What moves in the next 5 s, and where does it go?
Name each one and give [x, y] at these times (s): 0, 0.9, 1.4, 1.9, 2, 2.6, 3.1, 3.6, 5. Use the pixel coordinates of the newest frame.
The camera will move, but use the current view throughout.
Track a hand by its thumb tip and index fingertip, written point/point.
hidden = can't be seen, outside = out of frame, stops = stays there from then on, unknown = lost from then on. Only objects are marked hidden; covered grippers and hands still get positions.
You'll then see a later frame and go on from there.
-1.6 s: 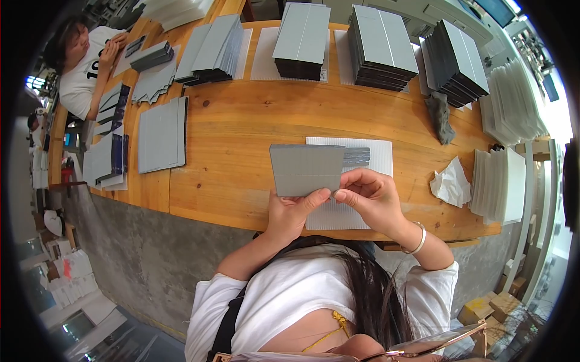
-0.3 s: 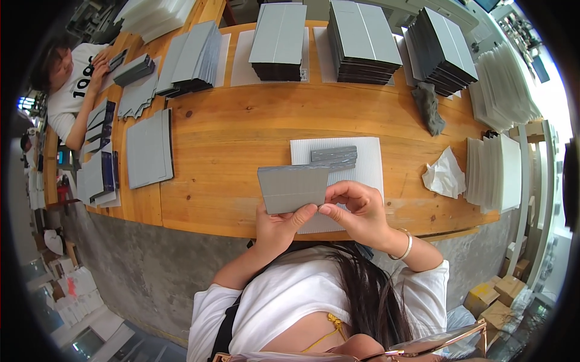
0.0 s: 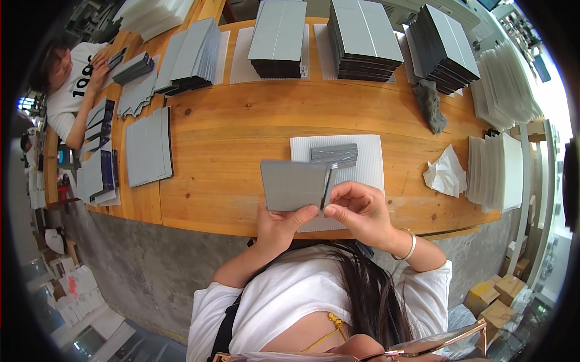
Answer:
stack of gray scored sheets: [293, 186] [282, 170] [288, 174] [294, 170] [294, 169] [292, 167] [292, 174] [290, 175] [281, 197]
thin gray strip bundle: [327, 186] [336, 174] [339, 173] hidden hidden hidden hidden hidden hidden
left hand: [310, 206]/[307, 193] [305, 193]/[297, 163] [313, 197]/[299, 160] [323, 204]/[313, 161] [322, 201]/[313, 161] [320, 191]/[307, 153] [322, 202]/[305, 154] [320, 204]/[306, 159] [319, 217]/[310, 197]
right hand: [327, 211]/[326, 200] [355, 178]/[359, 158] [353, 181]/[353, 158] [384, 167]/[380, 122] [394, 161]/[379, 121] [347, 190]/[349, 150] [352, 184]/[353, 161] [352, 183]/[358, 153] [361, 187]/[368, 177]

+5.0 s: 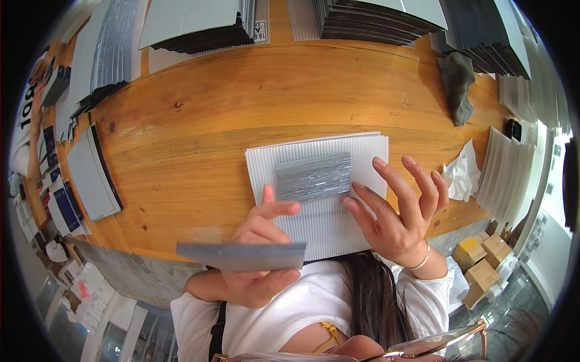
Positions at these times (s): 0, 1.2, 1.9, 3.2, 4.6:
stack of gray scored sheets: [245, 256] [246, 253] [246, 251] [252, 234] [270, 212]
left hand: [298, 273]/[284, 255] [294, 273]/[280, 264] [294, 272]/[283, 262] [288, 255]/[285, 231] [286, 245]/[286, 228]
right hand: [354, 201]/[364, 190] [358, 201]/[352, 192] [361, 203]/[354, 192] [296, 270]/[299, 245] [304, 243]/[303, 227]

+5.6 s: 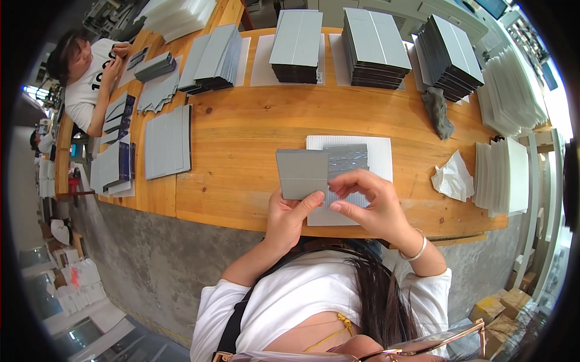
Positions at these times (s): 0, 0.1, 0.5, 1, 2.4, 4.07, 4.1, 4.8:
stack of gray scored sheets: [302, 174] [306, 176] [314, 177] [317, 176] [302, 171] [305, 179] [302, 177] [315, 185]
left hand: [317, 196]/[316, 184] [319, 198]/[318, 185] [323, 195]/[321, 183] [325, 199]/[325, 186] [314, 192]/[312, 181] [319, 201]/[318, 188] [316, 199]/[316, 186] [326, 205]/[327, 188]
right hand: [334, 202]/[335, 185] [328, 203]/[330, 189] [331, 197]/[332, 185] [336, 199]/[335, 191] [358, 187]/[352, 174] [353, 199]/[352, 187] [358, 197]/[357, 185] [336, 212]/[337, 189]

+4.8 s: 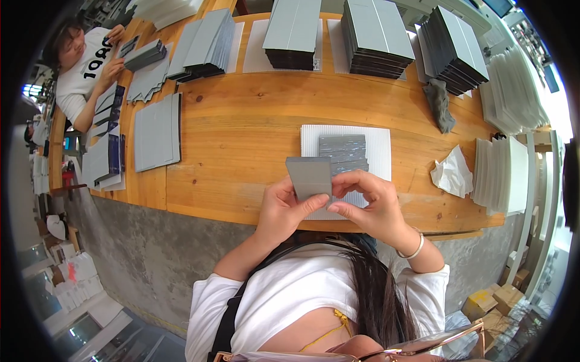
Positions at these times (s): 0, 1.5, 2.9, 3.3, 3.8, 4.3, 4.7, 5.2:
stack of gray scored sheets: [310, 177] [310, 179] [321, 186] [311, 178] [297, 170] [316, 186] [325, 193] [330, 195]
left hand: [321, 199]/[322, 181] [322, 204]/[323, 190] [327, 207]/[329, 190] [319, 206]/[321, 190] [307, 195]/[306, 180] [323, 207]/[324, 189] [325, 211]/[325, 195] [327, 215]/[329, 198]
right hand: [331, 206]/[333, 183] [342, 202]/[342, 193] [336, 207]/[337, 191] [343, 204]/[343, 197] [368, 193]/[366, 181] [330, 215]/[333, 190] [333, 213]/[335, 201] [338, 217]/[338, 205]

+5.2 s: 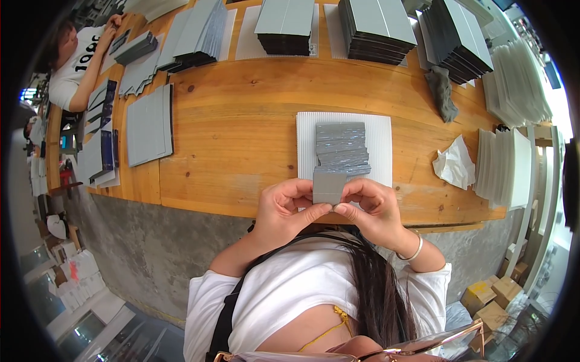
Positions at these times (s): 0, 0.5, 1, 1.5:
stack of gray scored sheets: [328, 186] [288, 163] [297, 163] [319, 181]
left hand: [325, 207]/[327, 189] [299, 189]/[297, 167] [306, 190]/[303, 167] [320, 203]/[322, 184]
right hand: [337, 209]/[336, 196] [367, 191]/[365, 179] [353, 186]/[352, 170] [331, 204]/[332, 189]

